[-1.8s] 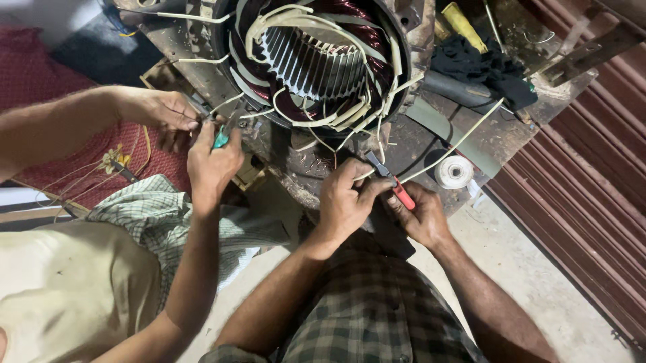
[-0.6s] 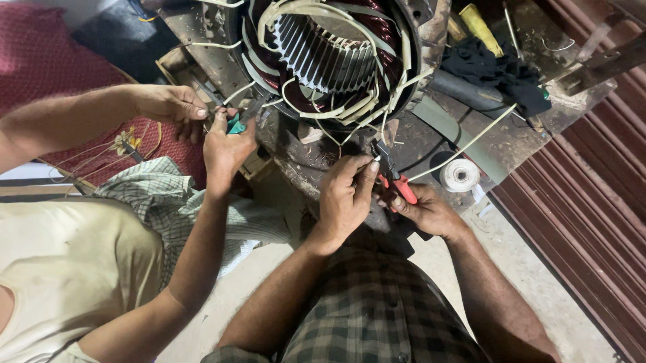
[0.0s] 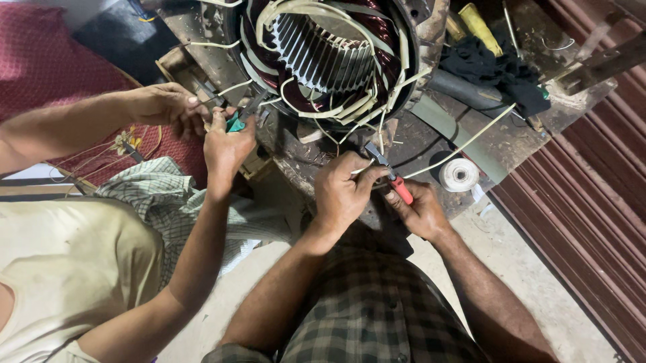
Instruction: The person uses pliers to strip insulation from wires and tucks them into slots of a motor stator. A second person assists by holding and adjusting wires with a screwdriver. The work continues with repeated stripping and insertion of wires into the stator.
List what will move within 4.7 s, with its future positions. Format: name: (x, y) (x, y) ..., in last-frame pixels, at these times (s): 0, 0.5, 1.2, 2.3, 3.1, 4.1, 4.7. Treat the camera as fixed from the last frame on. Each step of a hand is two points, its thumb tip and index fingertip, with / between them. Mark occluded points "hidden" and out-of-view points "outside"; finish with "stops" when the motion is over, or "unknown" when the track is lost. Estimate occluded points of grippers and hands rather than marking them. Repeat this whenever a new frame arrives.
red-handled pliers: (393, 177) (393, 194) (410, 197) (409, 201) (384, 197) (354, 183) (351, 180)
long cream insulation sleeve: (456, 151) (434, 167) (431, 173) (433, 175) (415, 174) (417, 161) (418, 165)
left hand: (385, 165)/(367, 168) (348, 186)/(358, 186) (342, 177)/(358, 170) (347, 173)/(346, 159) (345, 172)/(350, 177) (339, 175)/(338, 172) (347, 184)/(336, 173)
right hand: (385, 197)/(389, 196) (400, 220)/(395, 206) (412, 224)/(408, 205) (410, 230)/(407, 212) (390, 227)/(386, 207) (366, 215)/(363, 196) (362, 205)/(370, 194)

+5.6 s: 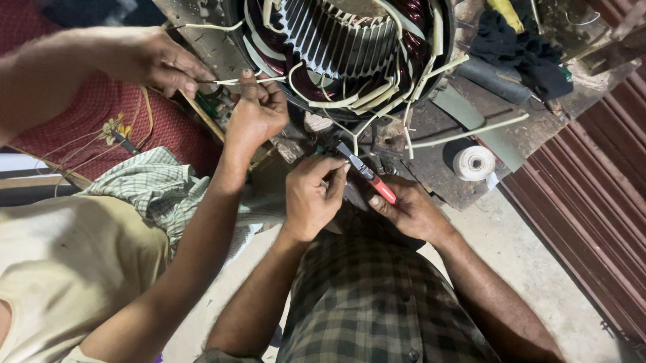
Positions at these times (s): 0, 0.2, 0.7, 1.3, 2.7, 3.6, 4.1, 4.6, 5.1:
red-handled pliers: (370, 177) (372, 177) (373, 177) (387, 195) (447, 137) stops
long cream insulation sleeve: (444, 139) (443, 143) (446, 146) (463, 159) (516, 198) (489, 188) stops
cream-sleeved stator lead wire: (448, 67) (448, 67) (448, 67) (448, 67) (448, 67) (411, 64) (414, 47) (414, 53) (414, 59)
left hand: (346, 166)/(343, 161) (351, 172)/(343, 165) (350, 169)/(343, 164) (345, 183)/(338, 183) (400, 232)/(395, 217) (418, 67)/(395, 48) (409, 84)/(393, 53) (390, 104)/(395, 60) (394, 91)/(397, 79)
right hand: (369, 203)/(368, 190) (371, 199)/(378, 187) (371, 201)/(379, 183) (388, 214)/(386, 191) (382, 264)/(378, 263) (519, 167)/(520, 158) (417, 33)/(428, 34) (401, 33)/(430, 22) (407, 18)/(421, 28)

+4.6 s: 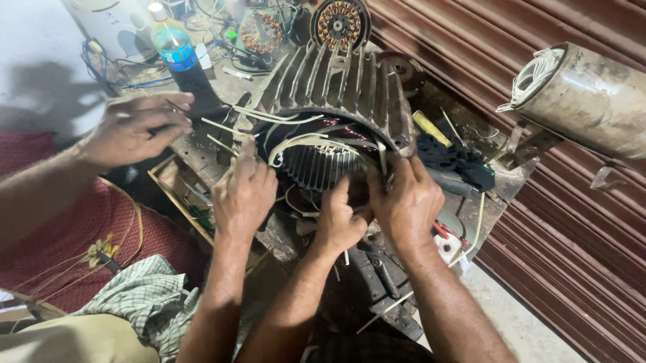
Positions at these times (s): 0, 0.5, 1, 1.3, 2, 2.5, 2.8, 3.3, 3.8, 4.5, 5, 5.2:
cream-sleeved stator lead wire: (385, 171) (386, 174) (387, 178) (383, 184) (381, 185) (386, 183) (386, 186) (390, 182) (390, 176) (385, 170) (380, 178) (381, 176)
left hand: (374, 204)/(373, 176) (376, 195)/(376, 187) (380, 188)/(377, 177) (379, 193)/(377, 192) (371, 197)/(384, 185) (377, 188)/(380, 191) (379, 191)/(380, 187) (380, 176)/(397, 171) (384, 163)/(386, 161) (383, 161)/(387, 167) (383, 163)/(380, 169) (379, 160)/(377, 171)
right hand: (377, 164)/(392, 157) (378, 154)/(387, 158) (394, 182)/(398, 165) (394, 184)/(396, 178) (395, 183)/(388, 173) (393, 193)/(390, 181) (391, 191)/(393, 183) (389, 187)/(400, 184) (383, 188)/(392, 189) (378, 189)/(386, 185) (377, 183)/(382, 182) (377, 185)/(382, 182)

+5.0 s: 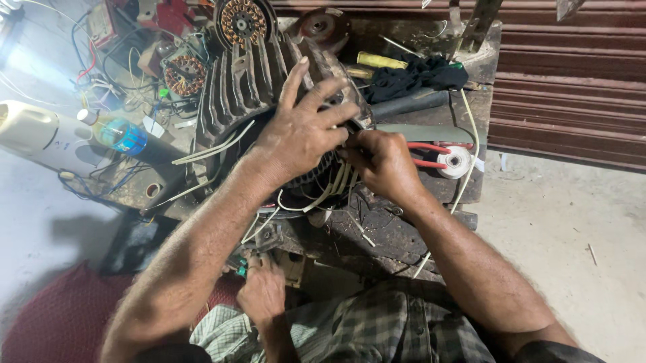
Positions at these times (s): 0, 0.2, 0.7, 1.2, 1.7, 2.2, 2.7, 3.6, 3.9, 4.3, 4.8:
cream-sleeved stator lead wire: (343, 147) (343, 145) (344, 146) (343, 137) (347, 144) (352, 146) (344, 141) (353, 139) (348, 138) (354, 136) (349, 139)
left hand: (336, 134)/(337, 140) (330, 133)/(336, 143) (340, 138)/(343, 146) (336, 125)/(326, 132) (348, 120)/(337, 144) (342, 140)/(346, 129) (326, 132)/(329, 139) (336, 133)/(341, 130) (330, 133)/(340, 132) (342, 143)/(339, 147) (348, 131)/(329, 135)
right hand: (345, 153)/(349, 149) (346, 155)/(349, 149) (346, 155)/(351, 153) (349, 153)/(355, 151) (350, 159)/(356, 152) (353, 159)/(360, 153) (348, 158)/(357, 153) (355, 152)/(361, 137) (362, 150)/(360, 138) (356, 154)/(368, 150) (363, 161)/(366, 154)

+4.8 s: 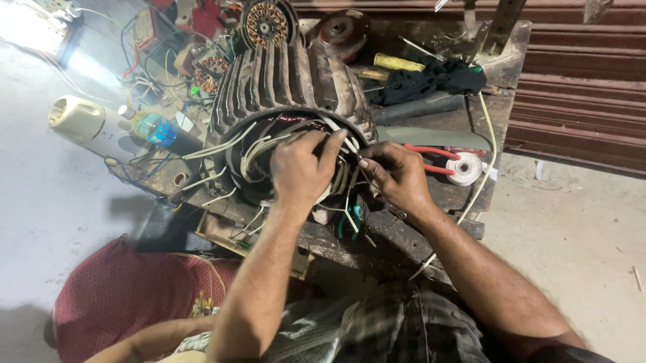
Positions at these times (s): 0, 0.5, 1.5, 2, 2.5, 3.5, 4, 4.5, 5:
cream-sleeved stator lead wire: (348, 143) (351, 147) (346, 145) (341, 147) (324, 134) (356, 154) (350, 150) (356, 142) (361, 136)
left hand: (345, 135)/(329, 138) (348, 126)/(342, 149) (358, 156)/(360, 159) (359, 168)/(352, 163) (349, 164)/(342, 162) (373, 203)/(367, 188) (353, 205)/(349, 181) (357, 189)/(362, 187) (353, 187)/(362, 189)
right hand: (363, 165)/(366, 159) (360, 169)/(366, 165) (363, 168)/(366, 165) (370, 161)/(370, 152) (332, 147)/(325, 130) (386, 204)/(385, 195) (353, 202)/(356, 195) (356, 181)/(357, 172) (371, 164)/(370, 158)

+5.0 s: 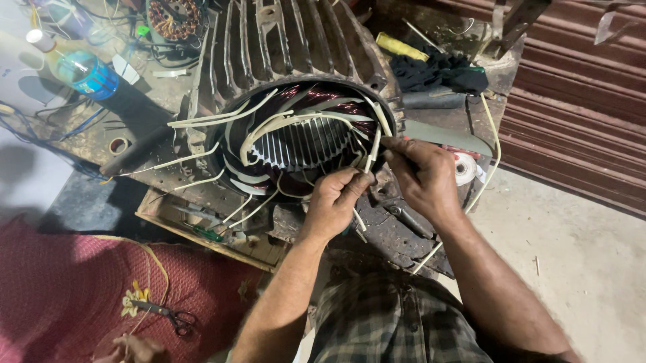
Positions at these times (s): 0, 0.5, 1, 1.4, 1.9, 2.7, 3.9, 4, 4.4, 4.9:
cream-sleeved stator lead wire: (383, 121) (379, 125) (380, 128) (378, 130) (376, 124) (375, 129) (378, 132) stops
left hand: (368, 178)/(374, 180) (370, 179)/(373, 181) (371, 177)/(371, 166) (368, 169)/(373, 168) (367, 176)/(370, 177) (365, 180)/(374, 173) (363, 196)/(372, 174) (358, 195)/(368, 173) (366, 196)/(365, 166) (359, 200)/(351, 159)
right hand: (390, 155)/(387, 146) (383, 163)/(377, 145) (382, 177)/(378, 164) (386, 182)/(378, 165) (388, 150)/(376, 154) (375, 153)/(375, 160) (380, 153)/(382, 157) (380, 157)/(382, 161) (378, 164)/(381, 165) (380, 164)/(386, 166)

